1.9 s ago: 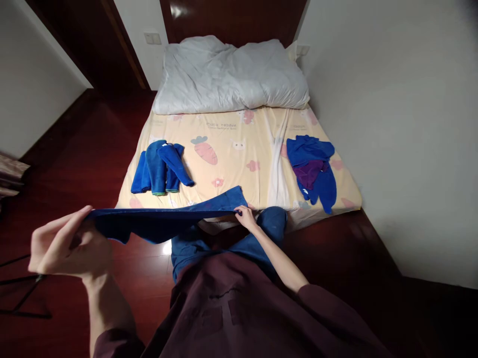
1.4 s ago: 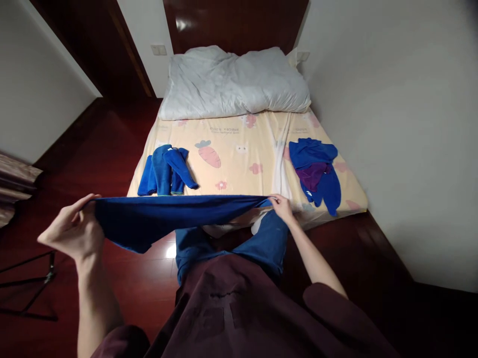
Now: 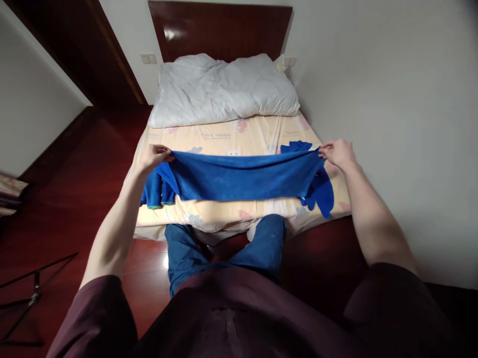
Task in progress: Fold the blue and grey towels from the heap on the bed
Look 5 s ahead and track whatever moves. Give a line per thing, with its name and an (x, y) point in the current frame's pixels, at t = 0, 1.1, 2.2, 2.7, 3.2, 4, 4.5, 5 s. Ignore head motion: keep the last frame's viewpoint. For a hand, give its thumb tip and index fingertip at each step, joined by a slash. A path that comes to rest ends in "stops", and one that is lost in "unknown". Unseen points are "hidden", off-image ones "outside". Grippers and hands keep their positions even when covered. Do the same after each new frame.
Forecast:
long teal-blue towel: (240, 177) (240, 191) (240, 192) (239, 193) (234, 192) (231, 190) (230, 189) (235, 188)
right hand: (318, 150)/(318, 150) (294, 203)/(292, 200) (302, 185)/(300, 185) (283, 172)/(285, 168) (279, 163)/(280, 167) (229, 175)/(228, 169) (262, 170)/(266, 165) (271, 171)/(276, 165)

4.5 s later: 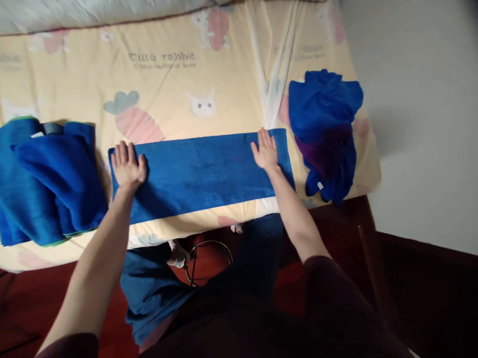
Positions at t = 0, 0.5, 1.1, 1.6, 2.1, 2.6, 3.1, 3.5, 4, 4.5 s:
left hand: (147, 156)/(132, 143) (142, 155)/(125, 142) (208, 181)/(204, 163) (153, 201)/(140, 184) (152, 202)/(134, 185) (202, 165)/(197, 148) (159, 157)/(149, 144) (135, 155)/(121, 146) (130, 247)/(116, 231) (138, 272)/(133, 256)
right hand: (253, 143)/(258, 131) (266, 141)/(275, 129) (203, 177)/(203, 159) (258, 181)/(259, 165) (283, 183)/(287, 168) (198, 161)/(197, 144) (237, 148)/(238, 135) (279, 145)/(284, 135) (282, 194)/(288, 180) (241, 227)/(239, 213)

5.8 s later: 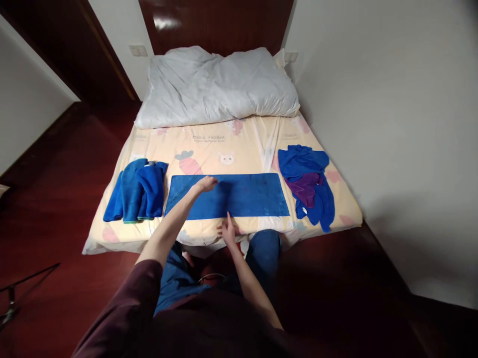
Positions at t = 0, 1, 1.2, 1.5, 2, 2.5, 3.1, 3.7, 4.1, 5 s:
long teal-blue towel: (227, 195) (227, 196) (226, 196) (225, 196) (225, 194) (220, 196) (217, 183) (211, 194) (210, 170) (207, 197)
left hand: (214, 184)/(218, 185) (225, 173)/(227, 172) (225, 173)/(228, 171) (225, 172)/(228, 170) (223, 166)/(227, 166) (215, 155)/(218, 153) (176, 152)/(176, 147) (168, 165)/(167, 159) (175, 139)/(174, 134) (182, 220)/(180, 220)
right hand: (222, 220)/(226, 212) (223, 221)/(227, 215) (224, 222)/(226, 215) (223, 224)/(225, 216) (228, 222)/(227, 217) (248, 207)/(249, 202) (267, 163)/(268, 160) (252, 165)/(260, 162) (240, 133)/(248, 136) (230, 218)/(232, 220)

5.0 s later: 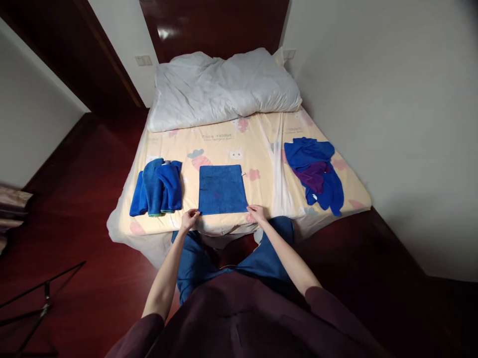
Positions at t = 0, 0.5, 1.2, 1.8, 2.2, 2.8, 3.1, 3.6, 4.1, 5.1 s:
left hand: (201, 211)/(199, 212) (203, 212)/(200, 215) (202, 170)/(202, 170) (202, 169)/(203, 170) (203, 171)/(203, 171) (213, 170)/(213, 163) (215, 173)/(211, 167) (219, 178)/(217, 170) (215, 181)/(212, 174) (212, 204)/(209, 195)
right hand: (245, 207)/(247, 209) (247, 208)/(249, 211) (239, 168)/(239, 171) (239, 166)/(239, 167) (238, 168)/(237, 168) (227, 167)/(226, 161) (225, 173)/(227, 166) (222, 176)/(222, 168) (234, 179)/(236, 172) (238, 199)/(240, 190)

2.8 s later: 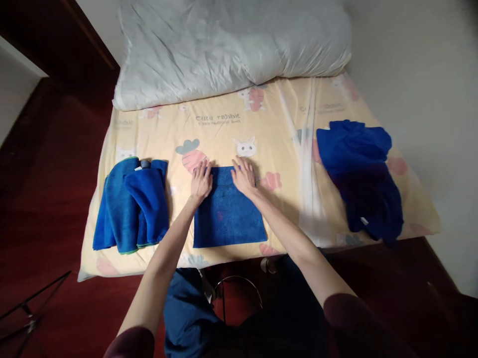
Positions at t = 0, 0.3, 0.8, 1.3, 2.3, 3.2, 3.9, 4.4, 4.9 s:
long teal-blue towel: (227, 207) (227, 205) (227, 207) (228, 205) (227, 209) (227, 216) (227, 214) (229, 226) (230, 223)
left hand: (212, 177)/(211, 165) (214, 180)/(209, 168) (220, 189)/(217, 175) (215, 193)/(210, 180) (211, 232)/(206, 215) (189, 283)/(192, 277) (196, 243)/(194, 240) (196, 264)/(199, 257) (198, 267)/(200, 256)
right hand: (232, 171)/(230, 161) (230, 179)/(232, 167) (225, 185)/(224, 173) (242, 190)/(246, 177) (248, 223)/(251, 207) (277, 261)/(272, 252) (261, 242)/(262, 245) (267, 256)/(265, 253) (271, 259)/(264, 250)

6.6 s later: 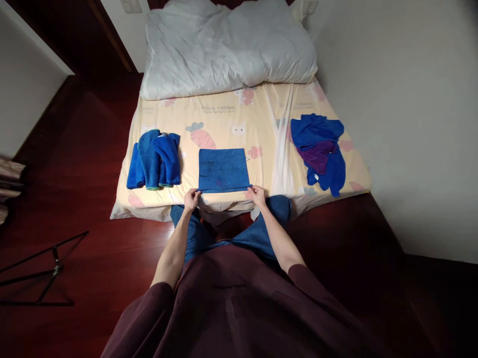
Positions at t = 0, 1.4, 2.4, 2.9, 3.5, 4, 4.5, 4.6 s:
left hand: (199, 191)/(200, 191) (205, 196)/(208, 185) (198, 201)/(205, 194) (199, 191)/(198, 195) (211, 199)/(213, 188) (206, 194)/(211, 184) (202, 199)/(210, 190) (201, 200)/(209, 191)

